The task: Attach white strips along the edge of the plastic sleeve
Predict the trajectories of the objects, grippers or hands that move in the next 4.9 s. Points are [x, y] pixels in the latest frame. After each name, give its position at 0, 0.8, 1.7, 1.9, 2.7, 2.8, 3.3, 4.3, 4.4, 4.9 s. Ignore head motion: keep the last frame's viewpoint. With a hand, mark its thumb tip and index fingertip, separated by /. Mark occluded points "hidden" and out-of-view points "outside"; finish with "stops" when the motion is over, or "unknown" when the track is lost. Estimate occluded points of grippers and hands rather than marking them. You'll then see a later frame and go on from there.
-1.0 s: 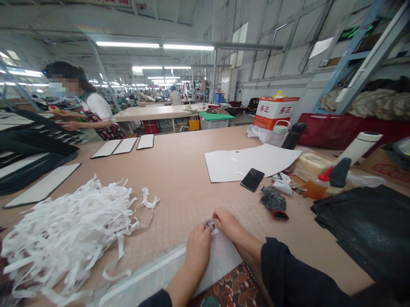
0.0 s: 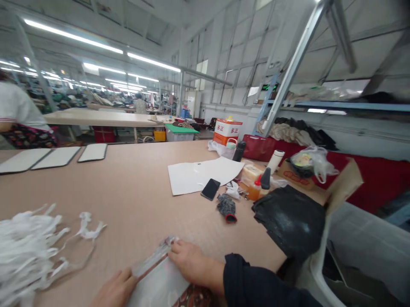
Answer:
translucent sleeve with red patterned fabric: [160, 286] outside outside outside outside outside outside outside outside outside
left hand: [128, 288]/[136, 293] outside outside outside outside outside outside outside outside outside
right hand: [176, 262]/[174, 261] [164, 267]/[161, 275] [135, 305]/outside [170, 272]/[162, 282] outside outside outside outside outside outside

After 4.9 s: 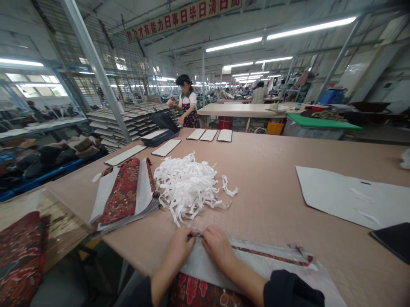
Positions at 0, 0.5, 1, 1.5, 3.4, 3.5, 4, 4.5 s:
translucent sleeve with red patterned fabric: [240, 277] [240, 270] [240, 274] [241, 278] [241, 271] [240, 273] [256, 277] [256, 277]
left hand: [193, 238]/[195, 237] [191, 239]/[193, 238] [191, 238]/[193, 238] [193, 237]/[194, 235] [192, 244]/[200, 239] [194, 242]/[199, 241] [214, 263]/[216, 269] [234, 276]/[240, 274]
right hand: [205, 240]/[203, 240] [201, 245]/[198, 242] [242, 256]/[235, 254] [213, 239]/[206, 243] [216, 246]/[212, 247] [233, 252]/[228, 253] [278, 286]/[268, 280] [262, 257]/[256, 255]

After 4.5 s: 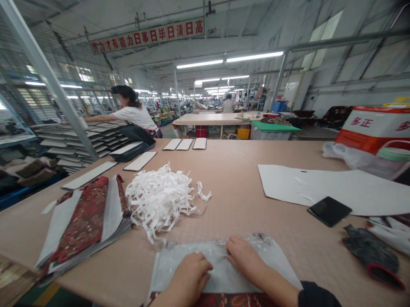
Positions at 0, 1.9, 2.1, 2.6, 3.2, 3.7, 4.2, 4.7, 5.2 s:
white strip: hidden [258, 194] [233, 202] [292, 176] [221, 221] [213, 267] [186, 255] [182, 255] [195, 245]
long white strip: hidden [222, 219] [227, 219] [234, 225] [234, 209] stops
left hand: [207, 281]/[213, 277] [164, 214]/[168, 210] [213, 221]/[209, 202] [216, 190]/[219, 191] [204, 223]/[202, 225] [189, 257]/[187, 247] [181, 258]/[180, 251] [181, 250]/[179, 252] [199, 260]/[204, 252]
right hand: [233, 254]/[228, 254] [256, 184]/[259, 188] [236, 188]/[236, 191] [282, 165]/[284, 167] [245, 220]/[247, 226] [217, 229]/[211, 219] [193, 255]/[195, 261] [183, 258]/[188, 263] [193, 231]/[194, 232]

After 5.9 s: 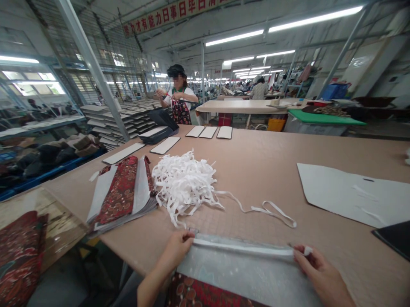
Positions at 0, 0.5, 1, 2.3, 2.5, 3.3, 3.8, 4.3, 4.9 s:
translucent sleeve with red patterned fabric: [240, 273] [240, 273] [240, 273] [254, 272] [256, 268] [260, 268] [247, 276] [263, 276] [276, 269]
white strip: [243, 248] [244, 247] [243, 247] [231, 243] [234, 242] [234, 241] [237, 246] [243, 244] [233, 240]
left hand: [194, 240]/[195, 239] [190, 239]/[192, 241] [191, 238]/[193, 240] [242, 261]/[248, 249] [241, 260]/[248, 252] [252, 260]/[262, 248] [231, 261]/[238, 249] [204, 236]/[208, 239] [306, 254]/[306, 243]
right hand: [296, 253]/[295, 251] [297, 253]/[296, 252] [297, 257]/[298, 257] [310, 258]/[306, 256] [318, 259]/[315, 263] [322, 263]/[320, 262] [300, 283]/[280, 265] [326, 267]/[319, 267] [327, 263]/[318, 246]

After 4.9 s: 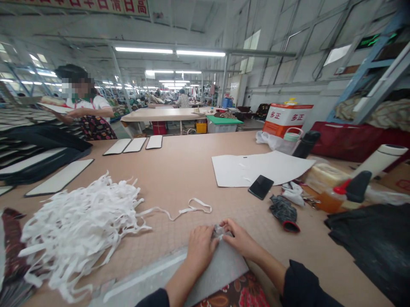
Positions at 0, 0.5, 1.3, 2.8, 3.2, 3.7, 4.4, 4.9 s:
translucent sleeve with red patterned fabric: [189, 277] [191, 270] [190, 269] [183, 286] [176, 298] [171, 306] outside outside
left hand: [215, 239]/[216, 229] [216, 242]/[220, 240] [216, 245]/[221, 237] [191, 261]/[194, 259] [138, 293]/[147, 288] [123, 305]/[127, 305] outside outside
right hand: [227, 237]/[221, 227] [225, 234]/[220, 226] [224, 231]/[223, 232] [220, 250]/[213, 249] [224, 252]/[211, 253] [154, 291]/[146, 297] outside outside

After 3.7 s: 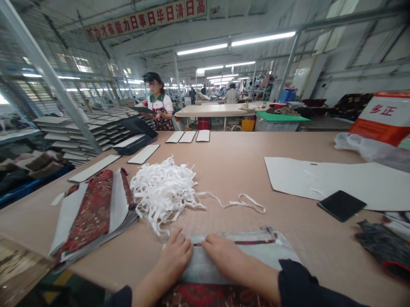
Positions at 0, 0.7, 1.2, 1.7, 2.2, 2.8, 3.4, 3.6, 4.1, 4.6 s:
translucent sleeve with red patterned fabric: [227, 269] [217, 272] [218, 273] [218, 273] [217, 271] [219, 270] [220, 269] [220, 269] [227, 264] [229, 265]
left hand: [191, 249]/[193, 250] [174, 254]/[180, 255] [175, 255]/[180, 257] [172, 252]/[172, 243] [171, 250]/[172, 240] [172, 253]/[180, 242] [174, 250]/[182, 245] [177, 246]/[182, 246] [205, 258]/[208, 260] [225, 280]/[227, 275]
right hand: [214, 251]/[207, 251] [182, 259]/[182, 258] [201, 257]/[198, 258] [193, 249]/[188, 248] [184, 238]/[177, 243] [181, 237]/[175, 239] [187, 236]/[183, 238] [216, 243]/[213, 246] [262, 266]/[254, 265] [247, 243]/[244, 243]

